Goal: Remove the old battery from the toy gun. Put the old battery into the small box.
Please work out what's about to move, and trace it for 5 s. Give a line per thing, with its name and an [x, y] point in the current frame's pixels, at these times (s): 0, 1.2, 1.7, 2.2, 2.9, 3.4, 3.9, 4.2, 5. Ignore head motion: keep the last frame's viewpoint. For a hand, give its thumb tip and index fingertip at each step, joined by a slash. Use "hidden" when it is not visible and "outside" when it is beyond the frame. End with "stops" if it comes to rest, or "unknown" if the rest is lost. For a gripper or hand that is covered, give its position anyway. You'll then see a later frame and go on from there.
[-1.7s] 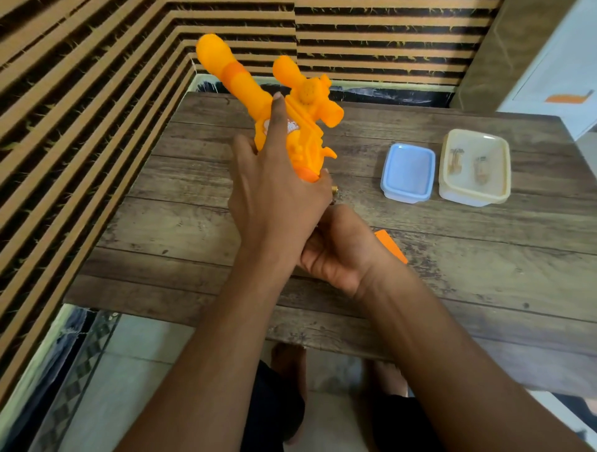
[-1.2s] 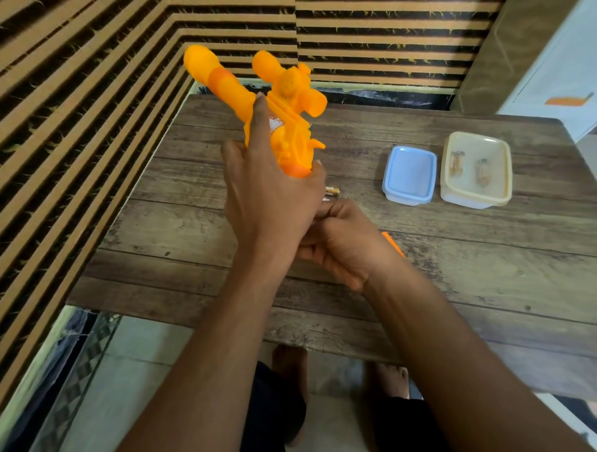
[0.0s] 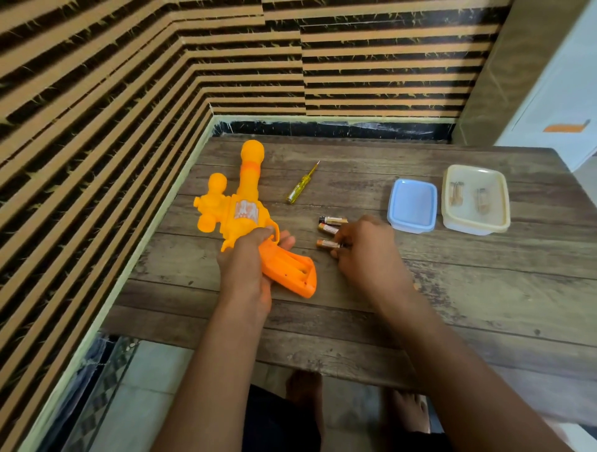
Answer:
orange toy gun: [246, 214] [228, 227] [233, 233] stops
old AA battery: [328, 244] [329, 241] [338, 238] [348, 235] stops
small white plastic box: [412, 212] [412, 212] [407, 204] [389, 203] [345, 188] [339, 191] [328, 187] [332, 192] [336, 200]
small blue lid: [412, 203] [412, 203] [411, 193] [394, 188] [352, 176] [345, 174] [331, 172] [335, 177] [344, 178]
left hand: [274, 231]/[269, 223] [273, 214]/[261, 227] [357, 216]/[352, 208] [358, 215]/[355, 212] [352, 191]/[343, 177] [341, 188]/[339, 177] [317, 180]/[331, 178] [330, 180]/[336, 180] [331, 188]/[344, 184]
right hand: [338, 246]/[336, 235] [346, 232]/[347, 224] [394, 228]/[392, 203] [392, 219]/[392, 207] [374, 195]/[370, 182] [368, 195]/[364, 183] [379, 210]/[359, 177] [378, 203]/[361, 181] [383, 195]/[369, 179]

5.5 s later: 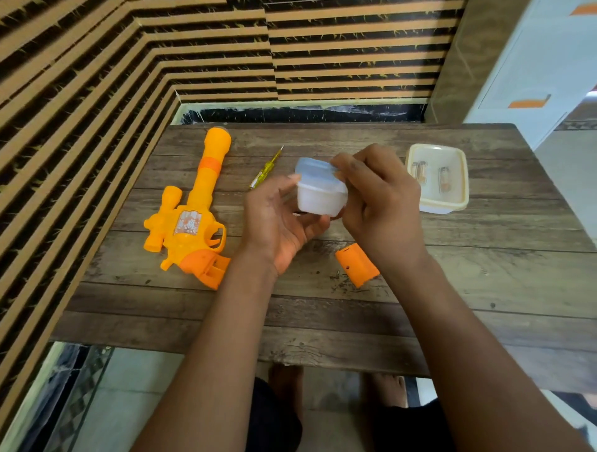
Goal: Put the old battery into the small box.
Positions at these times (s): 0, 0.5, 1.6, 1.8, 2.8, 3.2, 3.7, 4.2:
old AA battery: [296, 219] [296, 219] [296, 219] [296, 219] [299, 221] [313, 223] [329, 225] hidden
small white plastic box: [321, 196] [356, 209] [380, 195] [380, 195] [380, 195] [351, 207] stops
small blue lid: [319, 173] [369, 154] [316, 157] [298, 175] [299, 180] stops
left hand: [304, 176]/[320, 176] [335, 201]/[347, 191] [286, 197]/[291, 188] [294, 222]/[297, 203] [315, 230]/[296, 213] [323, 227]/[312, 202] [332, 223]/[316, 201] [317, 197]/[306, 198]
right hand: [353, 176]/[340, 159] [412, 156]/[400, 135] [346, 162]/[337, 152] [324, 179]/[313, 174] [320, 203]/[307, 186] [351, 188]/[349, 179] [358, 196]/[347, 183] [357, 184]/[352, 169]

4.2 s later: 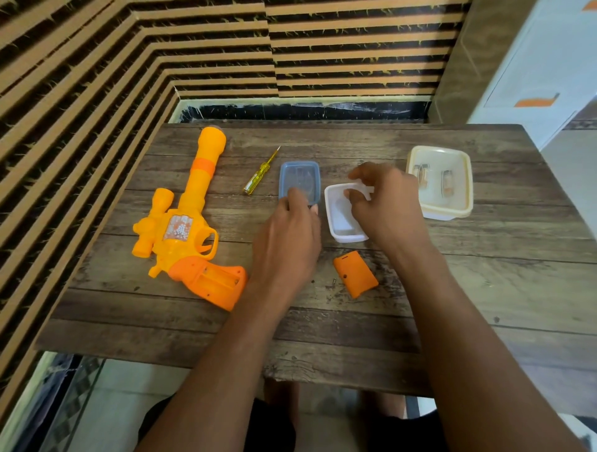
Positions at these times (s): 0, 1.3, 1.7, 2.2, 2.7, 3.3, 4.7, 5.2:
pair of old AA batteries: hidden hidden [360, 223] [353, 219] [345, 214] [345, 214] [345, 214] [324, 221]
small white plastic box: [348, 212] [357, 214] [356, 215] [358, 213] [355, 212] [343, 204] [334, 213] [324, 207]
small blue lid: [299, 181] [299, 181] [299, 181] [299, 181] [299, 181] [296, 196] [334, 201] [324, 201]
left hand: [313, 202]/[302, 203] [343, 199]/[349, 182] [343, 206]/[350, 187] [337, 223]/[354, 181] [331, 207]/[341, 169] [315, 215]/[282, 205] [319, 203]/[309, 188] [302, 197]/[301, 202]
right hand: [355, 188]/[351, 173] [372, 194]/[357, 191] [373, 195]/[357, 191] [376, 199]/[357, 201] [372, 195]/[355, 199] [371, 197]/[371, 193] [346, 197]/[355, 201] [340, 184]/[351, 204]

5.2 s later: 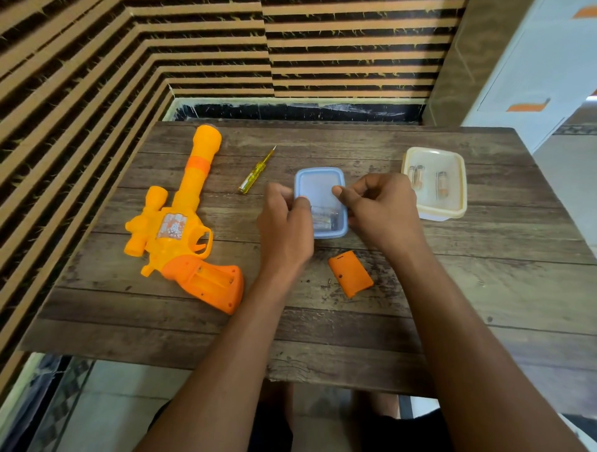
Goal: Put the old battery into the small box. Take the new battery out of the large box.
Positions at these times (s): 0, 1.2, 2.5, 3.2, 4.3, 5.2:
pair of old AA batteries: [322, 221] [320, 222] [346, 186] stops
small white plastic box: [321, 208] [316, 208] [343, 184] [351, 181] stops
small blue lid: [321, 201] [315, 201] [343, 176] [350, 173] stops
large white plastic box: [436, 188] [436, 188] [436, 188] [442, 185] [309, 174] [306, 174]
large translucent beige lid: [436, 181] [436, 181] [436, 181] [441, 176] [312, 151] [310, 154]
left hand: [299, 197]/[297, 202] [286, 178]/[291, 192] [338, 214]/[326, 182] [340, 213]/[327, 180] [298, 160]/[306, 151] [281, 153]/[288, 157]
right hand: [336, 185]/[348, 205] [325, 201]/[330, 195] [381, 181]/[382, 164] [418, 217]/[417, 182] [337, 183]/[340, 159] [354, 191]/[349, 173]

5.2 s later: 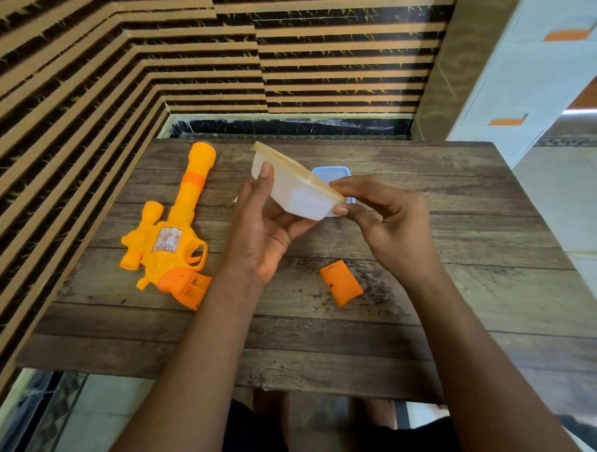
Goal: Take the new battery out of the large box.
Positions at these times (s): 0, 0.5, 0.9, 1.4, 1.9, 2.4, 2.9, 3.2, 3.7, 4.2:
orange toy gun: [168, 242] [168, 242] [168, 242] [168, 242] [168, 242] [168, 242] [168, 242] [168, 242] [168, 242] [172, 231]
large white plastic box: [296, 189] [298, 190] [311, 206] [293, 206] [315, 208] [418, 212] [399, 232] [412, 242] [415, 258] [415, 258]
large translucent beige lid: [299, 171] [301, 168] [337, 153] [388, 141] [384, 185] stops
new AA battery: hidden hidden hidden [295, 205] [314, 206] [387, 213] [451, 219] [463, 210] [415, 212] [293, 241]
new AA battery: hidden hidden hidden [304, 210] [322, 213] [396, 217] [456, 220] [468, 212] [423, 216] hidden
new AA battery: hidden hidden hidden [311, 214] [329, 218] [399, 219] [462, 220] [473, 209] [428, 214] [306, 248]
left hand: [272, 169]/[279, 172] [272, 173]/[289, 180] [285, 185]/[298, 184] [268, 190]/[304, 190] [284, 192]/[321, 190] [417, 176]/[395, 174] [365, 198]/[376, 205] [397, 235]/[386, 219] [380, 224]/[368, 221] [205, 241]/[186, 222]
right hand: [342, 204]/[337, 187] [351, 192]/[338, 180] [391, 168]/[377, 158] [434, 161]/[430, 157] [412, 212]/[404, 196] [427, 184]/[386, 182] [447, 200]/[444, 186] [454, 196]/[461, 190] [410, 202]/[408, 185] [290, 233]/[284, 214]

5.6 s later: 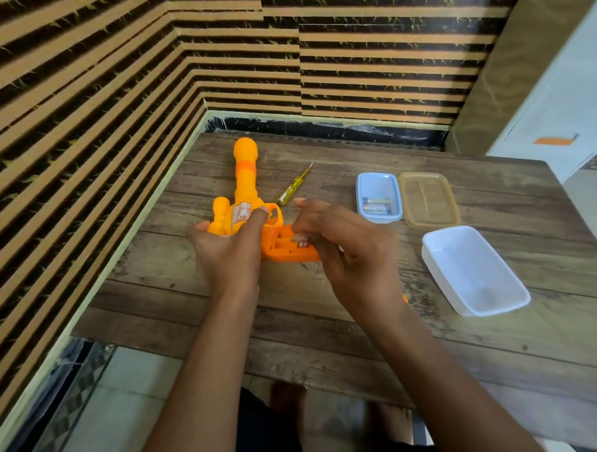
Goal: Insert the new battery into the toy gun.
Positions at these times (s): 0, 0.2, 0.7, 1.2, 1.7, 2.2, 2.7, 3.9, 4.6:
new AA battery: [302, 242] [299, 240] [312, 245] [293, 246] stops
new AA battery: hidden hidden hidden [383, 314] [383, 314] [383, 314] [383, 314] [324, 224] [333, 213]
left hand: [267, 205]/[218, 220] [268, 204]/[217, 219] [272, 204]/[214, 217] [273, 204]/[222, 219] [268, 213]/[204, 223] [264, 211]/[206, 223] stops
right hand: [319, 225]/[302, 234] [311, 228]/[300, 235] [325, 233]/[314, 234] [328, 223]/[316, 206] [339, 222]/[332, 223] [360, 210]/[346, 210] [364, 292]/[394, 290] [325, 222]/[326, 230] [343, 222]/[338, 220]

